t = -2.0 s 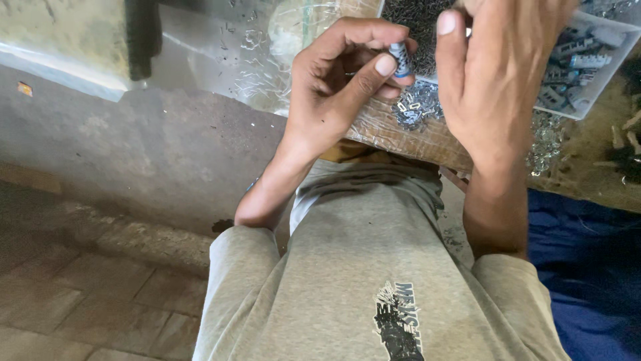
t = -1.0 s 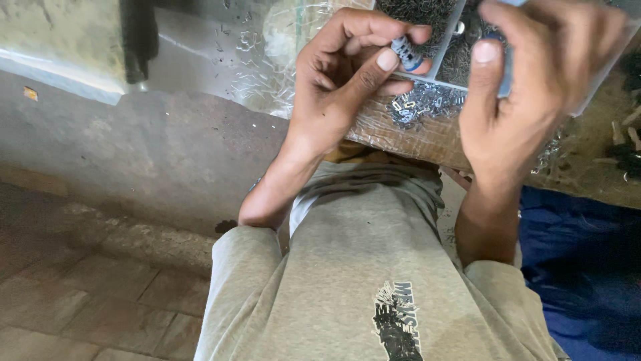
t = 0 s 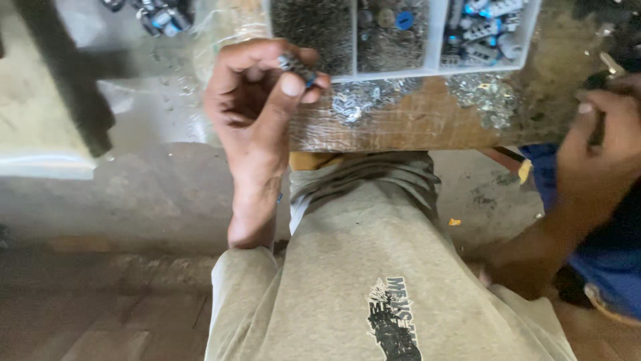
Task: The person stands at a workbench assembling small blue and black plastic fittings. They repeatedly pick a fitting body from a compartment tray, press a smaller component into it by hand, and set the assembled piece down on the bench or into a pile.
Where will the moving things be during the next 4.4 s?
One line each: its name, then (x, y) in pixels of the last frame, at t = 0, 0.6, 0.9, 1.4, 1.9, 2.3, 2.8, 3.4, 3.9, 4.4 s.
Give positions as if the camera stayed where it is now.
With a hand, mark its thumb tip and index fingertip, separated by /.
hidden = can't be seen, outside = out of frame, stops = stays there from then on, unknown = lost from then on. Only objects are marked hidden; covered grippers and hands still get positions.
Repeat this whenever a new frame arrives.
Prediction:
grey slotted cylinder with blue end: (297, 70) (305, 74) (310, 75) (308, 67) (325, 75) (322, 72) (312, 73) (322, 77) (317, 75) (378, 149)
left hand: (293, 78)/(280, 60) (304, 84)/(290, 67) (310, 85)/(294, 66) (308, 71)/(296, 50) (320, 84)/(309, 63) (320, 81)/(314, 64) (318, 86)/(299, 63) (324, 93)/(312, 69) (320, 90)/(307, 64) (374, 157)/(377, 135)
right hand: (590, 126)/(585, 111) (574, 144)/(567, 130) (573, 142)/(572, 125) (562, 146)/(564, 137) (558, 149)/(559, 131) (557, 148)/(558, 132) (560, 146)/(557, 128) (560, 144)/(558, 128) (557, 143)/(561, 129) (503, 152)/(510, 142)

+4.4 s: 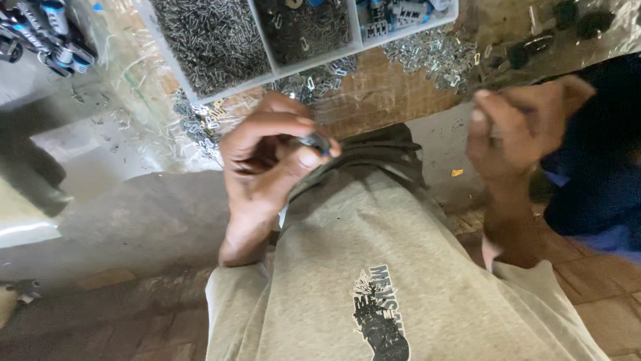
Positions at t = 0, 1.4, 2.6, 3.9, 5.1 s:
grey slotted cylinder with blue end: (316, 144) (378, 162) (388, 176) (360, 179) (317, 162)
left hand: (316, 153)/(309, 129) (372, 171)/(381, 144) (383, 184)/(393, 161) (356, 191)/(362, 171) (320, 174)/(317, 153)
right hand: (470, 106)/(475, 93) (381, 162)/(411, 175) (394, 189)/(408, 181) (359, 191)/(381, 167) (322, 182)/(331, 180)

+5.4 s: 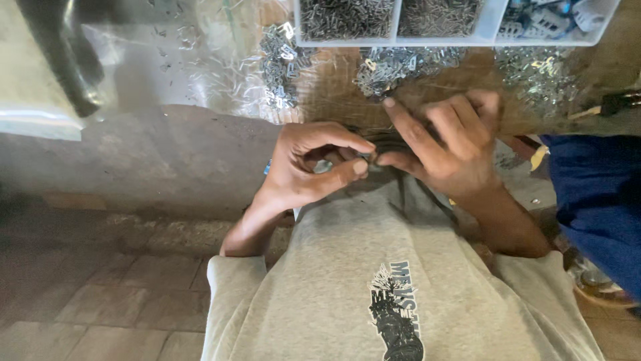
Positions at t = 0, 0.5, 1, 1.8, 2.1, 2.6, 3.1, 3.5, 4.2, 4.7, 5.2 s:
grey slotted cylinder with blue end: (368, 158) (363, 152) (370, 149) (368, 147) (372, 152) (356, 153) (365, 148) (381, 152) (407, 169) (416, 165) (411, 168)
key with black plastic head: (605, 105) (605, 105) (605, 105) (605, 105) (605, 105) (605, 105) (605, 105) (605, 105) (610, 116) (526, 139) (433, 164)
left hand: (362, 167)/(368, 147) (359, 158)/(366, 134) (370, 156)/(373, 133) (363, 153)/(368, 131) (368, 158)/(372, 137) (350, 160)/(353, 144) (358, 155)/(363, 137) (375, 156)/(381, 135) (401, 182)/(398, 155) (408, 178)/(412, 156) (411, 177)/(409, 156)
right hand: (382, 161)/(397, 113) (388, 147)/(391, 146) (372, 165)/(385, 167) (372, 143)/(385, 140) (373, 147)/(388, 144) (370, 154)/(390, 117) (389, 145)/(390, 152) (379, 144)/(402, 168) (610, 117)/(630, 101) (482, 183)/(468, 169) (420, 189)/(440, 144)

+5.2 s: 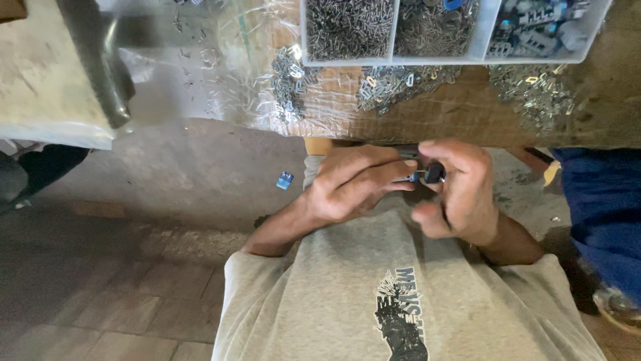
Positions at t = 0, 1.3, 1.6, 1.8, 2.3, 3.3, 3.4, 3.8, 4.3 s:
grey slotted cylinder with blue end: hidden hidden hidden hidden hidden (313, 42) (322, 38) (332, 40) (340, 43)
left hand: (409, 186)/(405, 165) (394, 154)/(409, 156) (411, 146)/(426, 136) (464, 104)/(490, 74) (490, 64)/(489, 43) (303, 51)/(295, 21) (312, 52)/(305, 21) (323, 48)/(319, 15) (330, 47)/(332, 4)

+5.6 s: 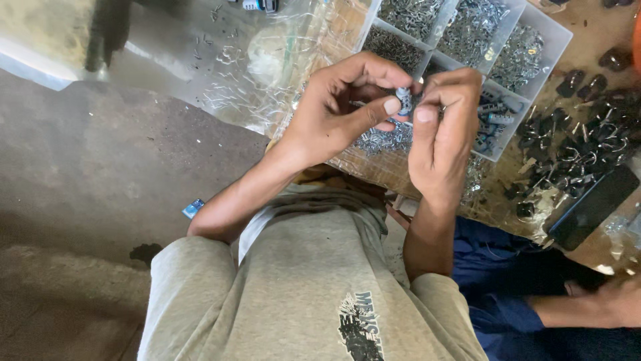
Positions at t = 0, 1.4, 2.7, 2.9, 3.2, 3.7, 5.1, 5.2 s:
grey slotted cylinder with blue end: (404, 101) (365, 77) (389, 98) (393, 98) (374, 96) (377, 155) (402, 211) (400, 209)
left hand: (394, 103)/(404, 80) (356, 81)/(357, 61) (382, 107)/(385, 89) (382, 102)/(385, 83) (358, 97)/(361, 82) (376, 155)/(369, 138) (394, 213)/(405, 198) (393, 211)/(404, 197)
right hand: (419, 99)/(425, 104) (389, 83)/(407, 82) (400, 99)/(411, 108) (437, 110)/(440, 91) (557, 204)/(550, 196) (506, 206)/(509, 202) (419, 209)/(425, 210) (413, 207)/(421, 207)

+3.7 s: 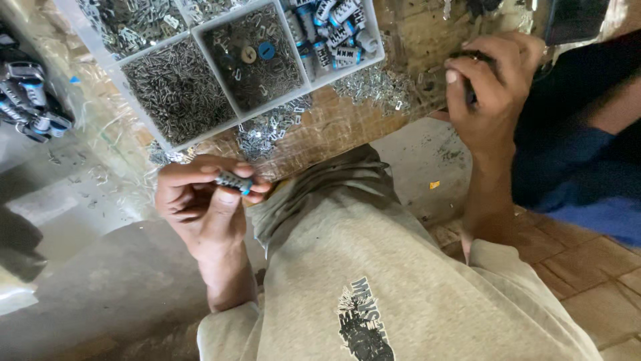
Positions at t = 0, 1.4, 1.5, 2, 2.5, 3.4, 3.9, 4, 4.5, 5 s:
grey slotted cylinder with blue end: (234, 183) (333, 181) (329, 181) (300, 184) (270, 194) (269, 206) (279, 197) (279, 199) (291, 206) (263, 204)
left hand: (229, 187)/(214, 173) (327, 188)/(326, 167) (324, 188)/(323, 166) (307, 192)/(297, 173) (270, 200)/(265, 182) (268, 210)/(263, 195) (273, 202)/(271, 181) (275, 201)/(273, 180) (292, 216)/(289, 199) (262, 210)/(257, 190)
right hand: (450, 71)/(452, 61) (337, 175)/(338, 175) (329, 179)/(331, 178) (307, 193)/(319, 194) (304, 170)/(293, 164) (290, 191)/(275, 156) (288, 193)/(286, 189) (282, 192)/(279, 194) (297, 211)/(293, 181) (298, 171)/(298, 173)

